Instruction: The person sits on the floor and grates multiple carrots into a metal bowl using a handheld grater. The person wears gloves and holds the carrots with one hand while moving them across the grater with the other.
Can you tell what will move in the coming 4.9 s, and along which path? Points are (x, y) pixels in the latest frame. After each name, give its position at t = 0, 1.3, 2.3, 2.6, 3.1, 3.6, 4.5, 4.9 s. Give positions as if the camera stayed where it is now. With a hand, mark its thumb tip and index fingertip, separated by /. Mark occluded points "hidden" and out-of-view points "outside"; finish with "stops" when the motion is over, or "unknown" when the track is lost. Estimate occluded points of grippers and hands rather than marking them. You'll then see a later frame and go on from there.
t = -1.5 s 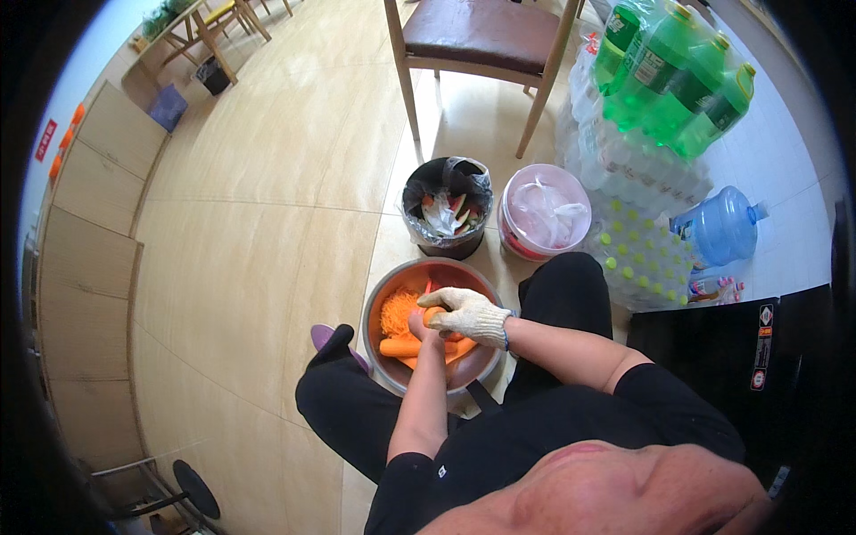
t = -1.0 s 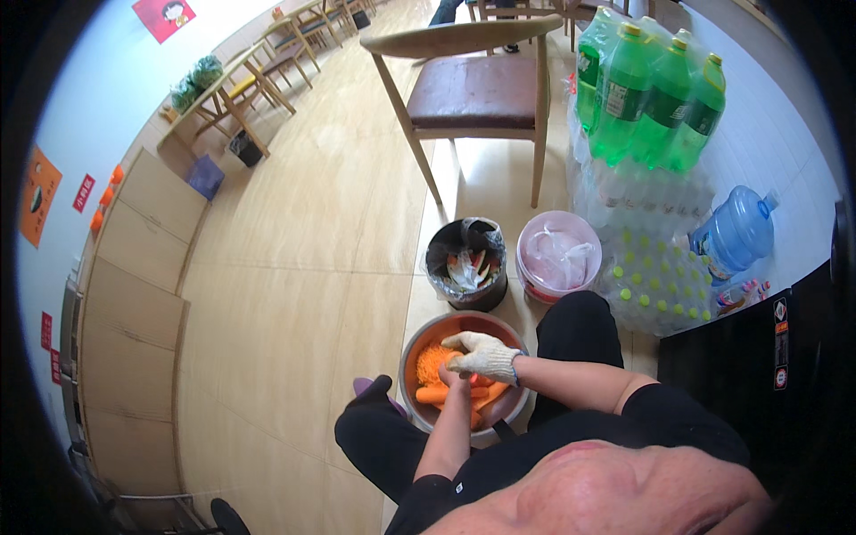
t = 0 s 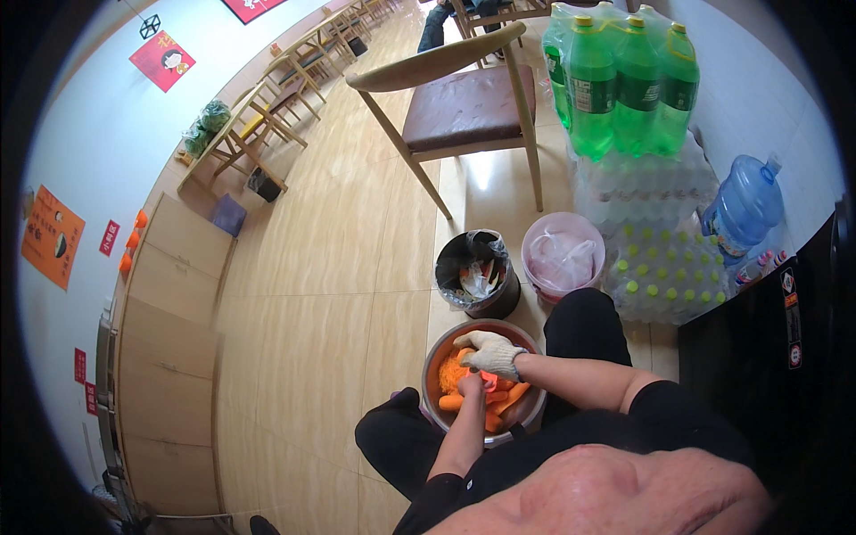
short peeled carrot piece: (465, 356) (505, 362) (496, 361) (490, 372) (489, 367) (489, 356) (487, 344) (501, 370)
right hand: (465, 358)/(459, 345) (502, 364)/(502, 353) (496, 361)/(494, 352) (491, 372)/(486, 363) (491, 366)/(488, 354) (490, 357)/(488, 347) (491, 341)/(486, 337) (498, 375)/(493, 363)

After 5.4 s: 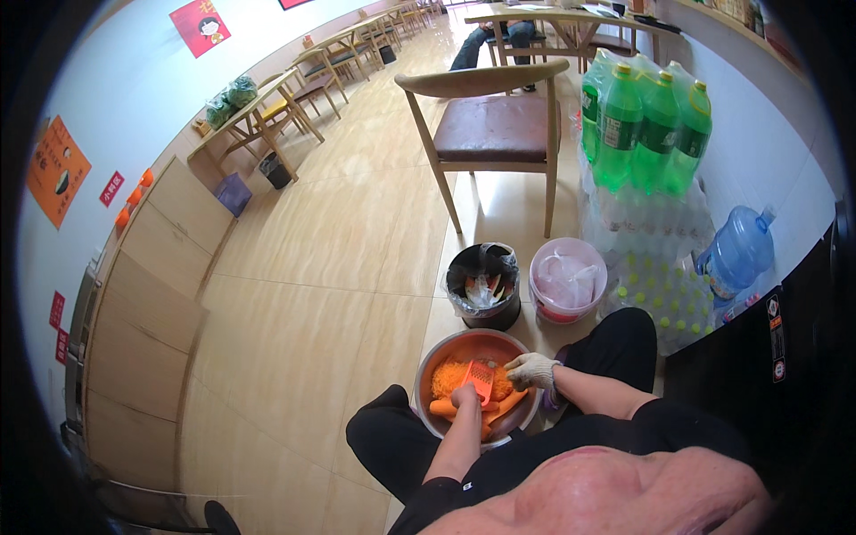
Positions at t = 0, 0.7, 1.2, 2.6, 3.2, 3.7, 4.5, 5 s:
left hand: (468, 381)/(472, 384) (473, 379)/(474, 384) (475, 378)/(476, 384) (479, 376)/(480, 384) stops
right hand: (507, 376)/(503, 370) (507, 380)/(504, 377) (507, 380)/(507, 382) (509, 386)/(508, 388) (509, 389)/(500, 386) (507, 388)/(505, 387) (506, 397)/(501, 387) (508, 398)/(504, 387)

